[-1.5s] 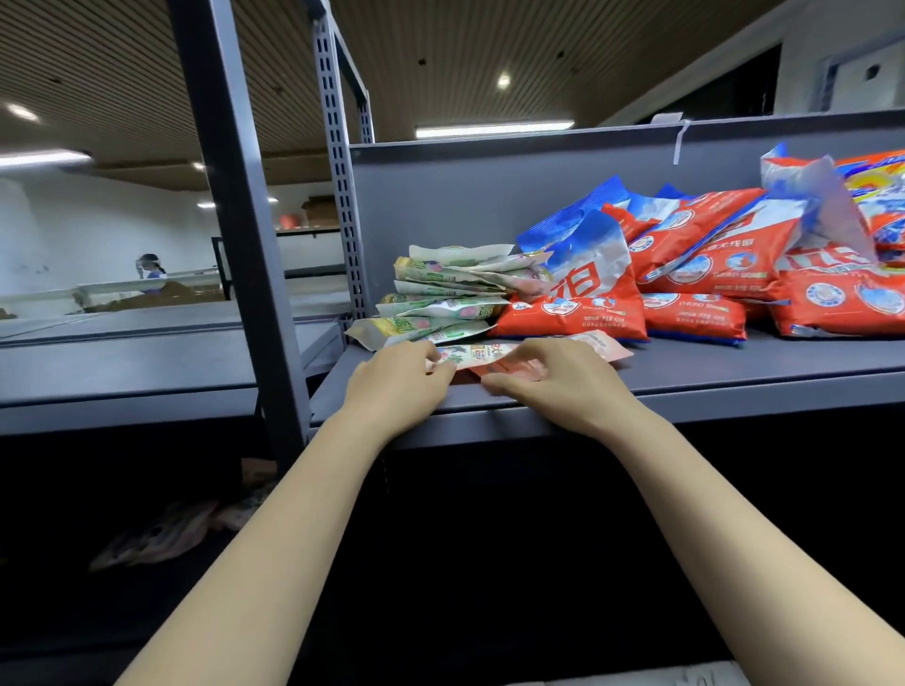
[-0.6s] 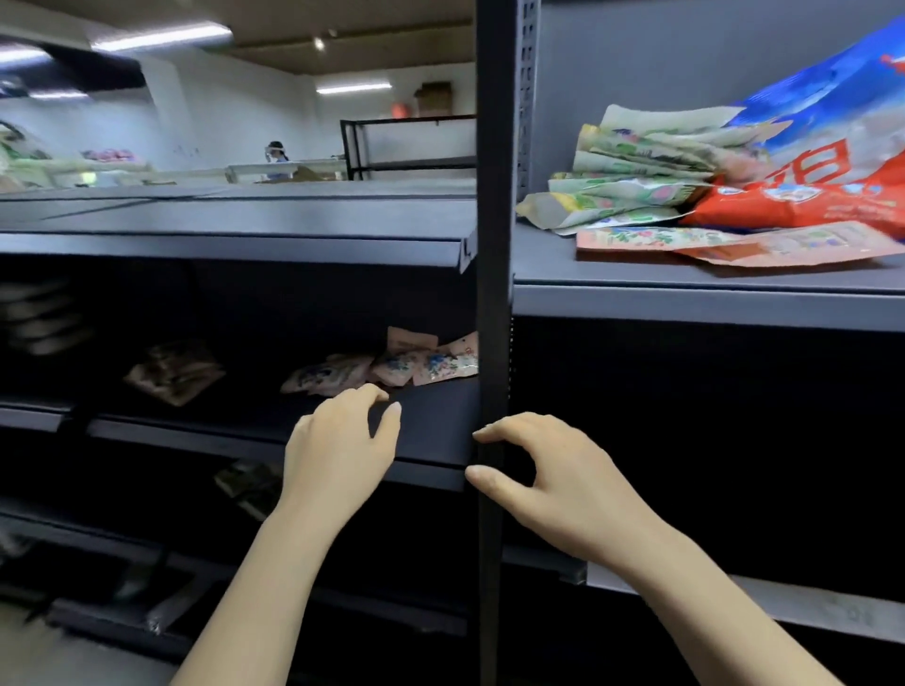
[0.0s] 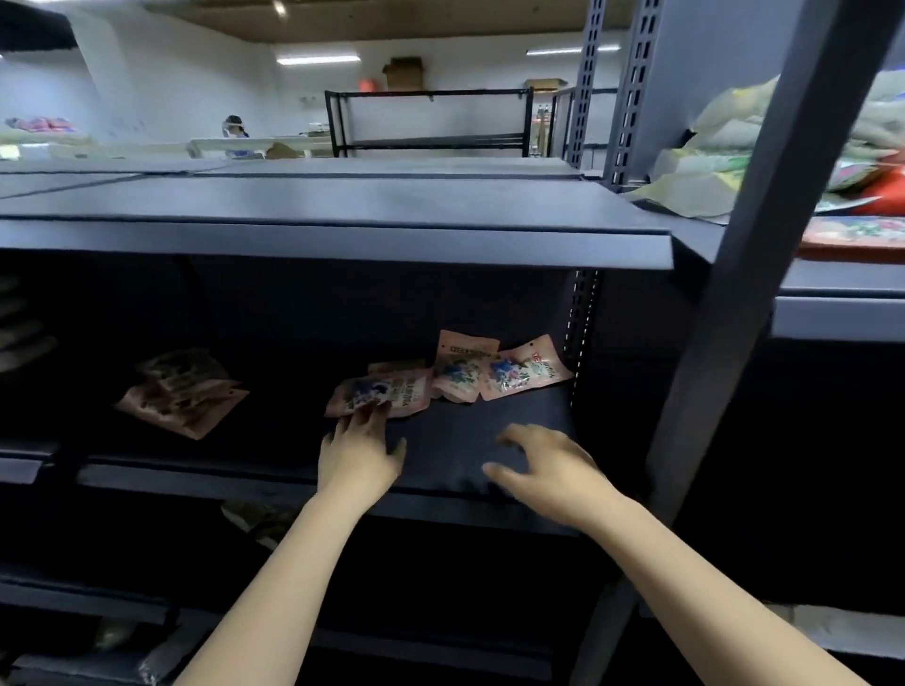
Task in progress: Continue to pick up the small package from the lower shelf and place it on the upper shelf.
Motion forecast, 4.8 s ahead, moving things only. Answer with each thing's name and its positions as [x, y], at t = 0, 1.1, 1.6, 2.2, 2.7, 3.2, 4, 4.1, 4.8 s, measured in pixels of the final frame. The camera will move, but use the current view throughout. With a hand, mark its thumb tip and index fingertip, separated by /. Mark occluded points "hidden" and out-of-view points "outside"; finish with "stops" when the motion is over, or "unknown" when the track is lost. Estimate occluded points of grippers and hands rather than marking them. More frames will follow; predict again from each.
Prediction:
small pink detergent pouch: [379, 395] [382, 393] [406, 375] [468, 391] [828, 260] outside outside outside [903, 217]
small pink detergent pouch: [462, 366] [467, 368] [475, 392] [604, 380] outside outside outside stops
left hand: [405, 431]/[383, 394] [382, 399]/[389, 372] [385, 382]/[386, 373] [475, 398]/[445, 409] outside/[904, 287] outside outside outside [512, 452]/[496, 428]
right hand: [483, 461]/[489, 435] [465, 388]/[469, 388] [486, 400]/[480, 414] [667, 408]/[641, 401] outside outside outside outside [729, 468]/[713, 433]

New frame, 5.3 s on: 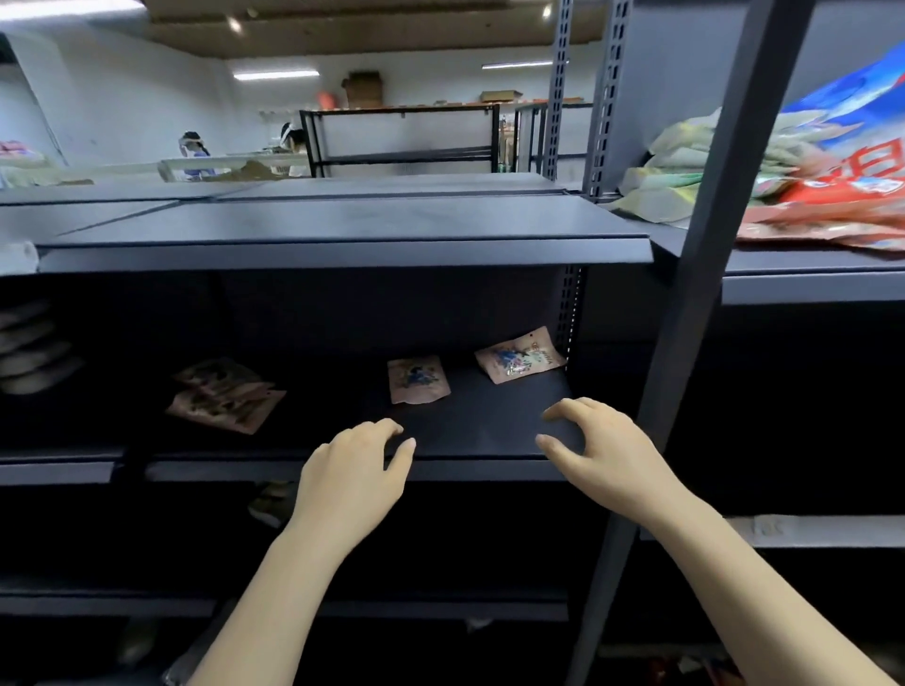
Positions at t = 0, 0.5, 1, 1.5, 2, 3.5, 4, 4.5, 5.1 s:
small pink detergent pouch: [419, 379] [419, 379] [419, 379] [428, 374] [423, 372] [497, 360] [766, 256] [864, 143] [859, 188]
small pink detergent pouch: [519, 356] [519, 356] [519, 356] [515, 355] [492, 341] [637, 351] outside outside outside
left hand: [409, 432]/[402, 418] [404, 393]/[398, 397] [415, 376]/[398, 372] [432, 377]/[394, 365] [413, 367]/[410, 363] [481, 374]/[484, 366] [724, 271]/[758, 266] [839, 164]/[803, 160] [833, 185]/[810, 196]
right hand: [538, 432]/[538, 417] [515, 397]/[521, 386] [522, 380]/[550, 377] [516, 369]/[552, 363] [534, 331]/[535, 330] [641, 356]/[628, 341] outside [864, 203]/[853, 208] [886, 192]/[879, 172]

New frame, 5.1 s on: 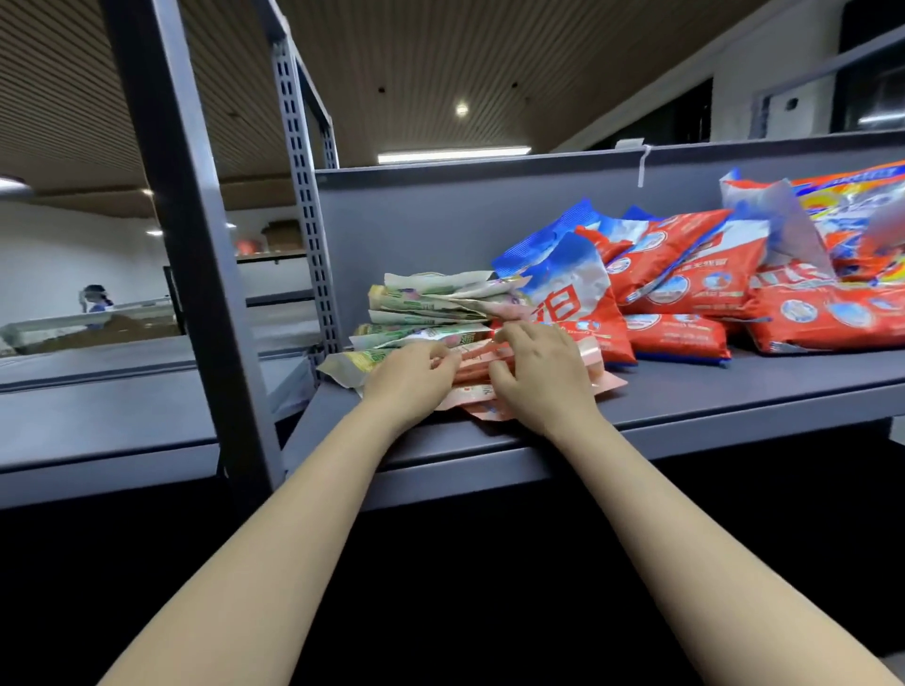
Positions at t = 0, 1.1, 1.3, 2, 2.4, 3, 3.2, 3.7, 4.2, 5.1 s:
small pink detergent pouch: [559, 356] [538, 359] stops
left hand: [456, 351]/[457, 358] outside outside outside outside outside outside outside outside outside
right hand: [499, 356]/[499, 333] [76, 652]/[79, 578] outside outside outside outside outside outside outside outside

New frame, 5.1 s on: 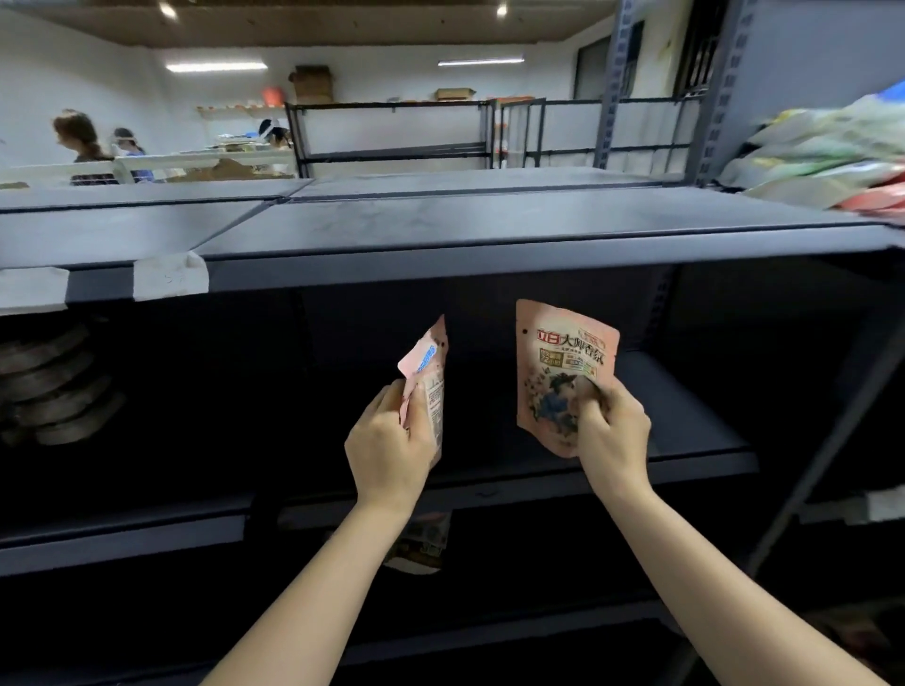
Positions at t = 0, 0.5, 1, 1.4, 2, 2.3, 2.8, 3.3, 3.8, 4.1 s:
small pink detergent pouch: [426, 389] [627, 412] outside outside outside outside outside outside outside outside
small pink detergent pouch: [564, 376] [860, 418] outside outside outside outside outside outside outside outside
left hand: [413, 389]/[415, 383] [607, 392]/[616, 385] outside outside outside outside outside outside outside outside
right hand: [588, 385]/[572, 373] [882, 417]/[852, 409] outside outside outside outside outside outside outside outside

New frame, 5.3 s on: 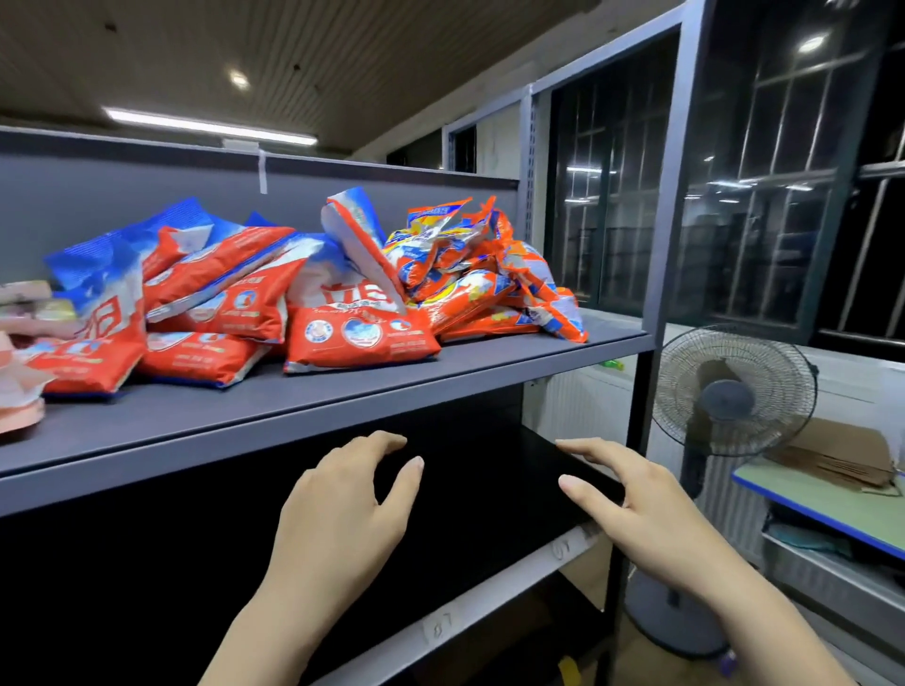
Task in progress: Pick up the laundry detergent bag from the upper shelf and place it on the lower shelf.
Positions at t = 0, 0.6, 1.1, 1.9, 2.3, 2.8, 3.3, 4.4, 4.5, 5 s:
orange Tide detergent bag: [417, 245] [417, 245] [429, 235] [415, 232] [424, 224] [441, 265] [458, 314] [504, 370] [513, 390] [508, 483]
orange Tide detergent bag: [523, 270] [523, 270] [520, 260] [548, 240] [564, 243] [536, 248] [556, 259] [628, 303] [632, 320] [598, 431]
left hand: [419, 457]/[413, 433] [463, 289]/[449, 283] [441, 261]/[420, 253] [419, 238]/[410, 246] [432, 223]/[424, 227] [427, 256]/[410, 232] [470, 266]/[442, 275] [485, 316]/[465, 322] [495, 343]/[473, 349] [480, 453]/[494, 454]
right hand: [562, 477]/[549, 441] [568, 342]/[561, 320] [526, 276]/[532, 263] [564, 234]/[551, 244] [603, 228]/[585, 240] [568, 248]/[552, 264] [592, 242]/[578, 250] [691, 283]/[689, 300] [693, 299]/[692, 319] [622, 388]/[627, 403]

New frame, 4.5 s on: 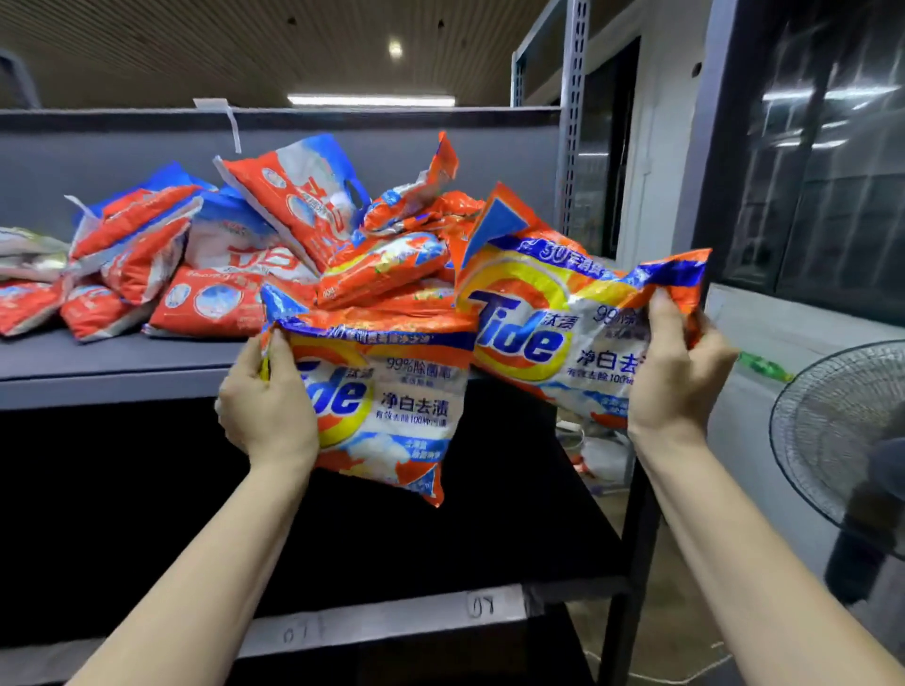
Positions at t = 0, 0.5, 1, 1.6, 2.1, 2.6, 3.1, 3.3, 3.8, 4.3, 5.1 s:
orange Tide detergent bag: [371, 393] [377, 507] [408, 464] [419, 436] [415, 442] [423, 428] [431, 422] [431, 418] [428, 421] [431, 421] [439, 412]
orange Tide detergent bag: [573, 318] [540, 474] [523, 451] [504, 422] [500, 417] [500, 417] [506, 414] [502, 413] [507, 415] [505, 414] [516, 406]
left hand: [266, 330]/[272, 334] [327, 463]/[336, 469] [369, 433]/[376, 440] [380, 412]/[387, 418] [408, 410]/[405, 390] [421, 380]/[426, 379] [444, 381]/[431, 369] [437, 394]/[413, 369] [422, 428]/[387, 428] [427, 429]/[397, 419] [456, 427]/[440, 441]
right hand: [658, 290]/[634, 327] [574, 420]/[569, 444] [546, 413]/[538, 423] [536, 398]/[528, 402] [505, 383]/[535, 365] [506, 385]/[495, 377] [508, 379]/[503, 363] [509, 402]/[512, 372] [519, 431]/[534, 416] [520, 442]/[528, 421] [508, 449]/[523, 441]

